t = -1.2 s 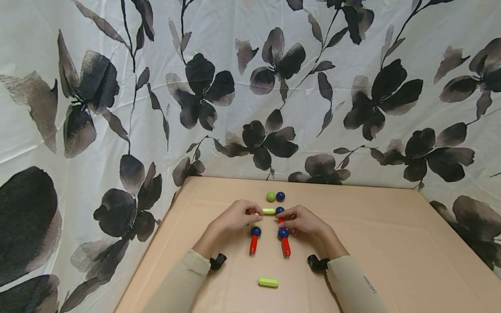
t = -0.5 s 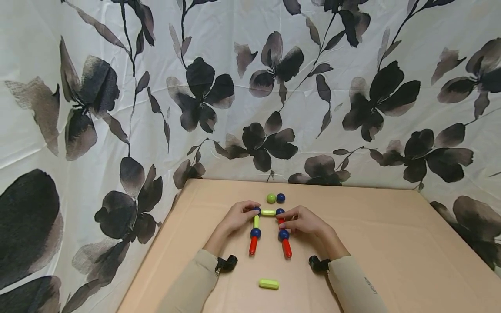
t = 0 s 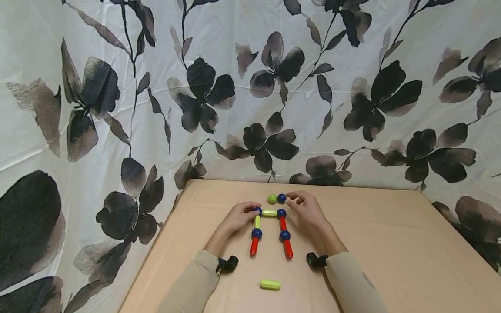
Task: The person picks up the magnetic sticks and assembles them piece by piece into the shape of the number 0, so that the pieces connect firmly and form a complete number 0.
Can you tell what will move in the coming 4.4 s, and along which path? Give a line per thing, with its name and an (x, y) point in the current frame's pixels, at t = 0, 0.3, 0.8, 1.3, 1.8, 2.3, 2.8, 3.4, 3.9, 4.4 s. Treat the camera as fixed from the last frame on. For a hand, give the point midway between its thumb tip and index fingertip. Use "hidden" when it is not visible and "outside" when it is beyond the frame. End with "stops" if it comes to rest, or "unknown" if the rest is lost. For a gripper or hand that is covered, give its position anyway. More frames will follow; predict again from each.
blue magnetic ball: (282, 198) (282, 198) (282, 199) (282, 203) (287, 208) (288, 239) (291, 263) stops
left hand: (258, 210) (258, 210) (258, 210) (258, 210) (258, 210) (258, 210) (258, 210) (259, 209) (270, 197) (268, 198)
right hand: (286, 199) (284, 195) (280, 200) (280, 202) (283, 209) (285, 243) (287, 269) (279, 227) stops

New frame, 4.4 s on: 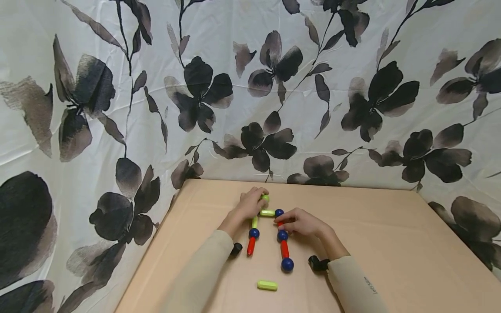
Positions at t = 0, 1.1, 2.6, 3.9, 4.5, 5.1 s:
green magnetic ball: (265, 197) (250, 258) hidden (252, 262) stops
green magnetic stick: (267, 285) (267, 285) (269, 284) (271, 265) stops
left hand: (266, 198) (251, 263) (267, 283) (262, 237) (262, 235) (268, 271)

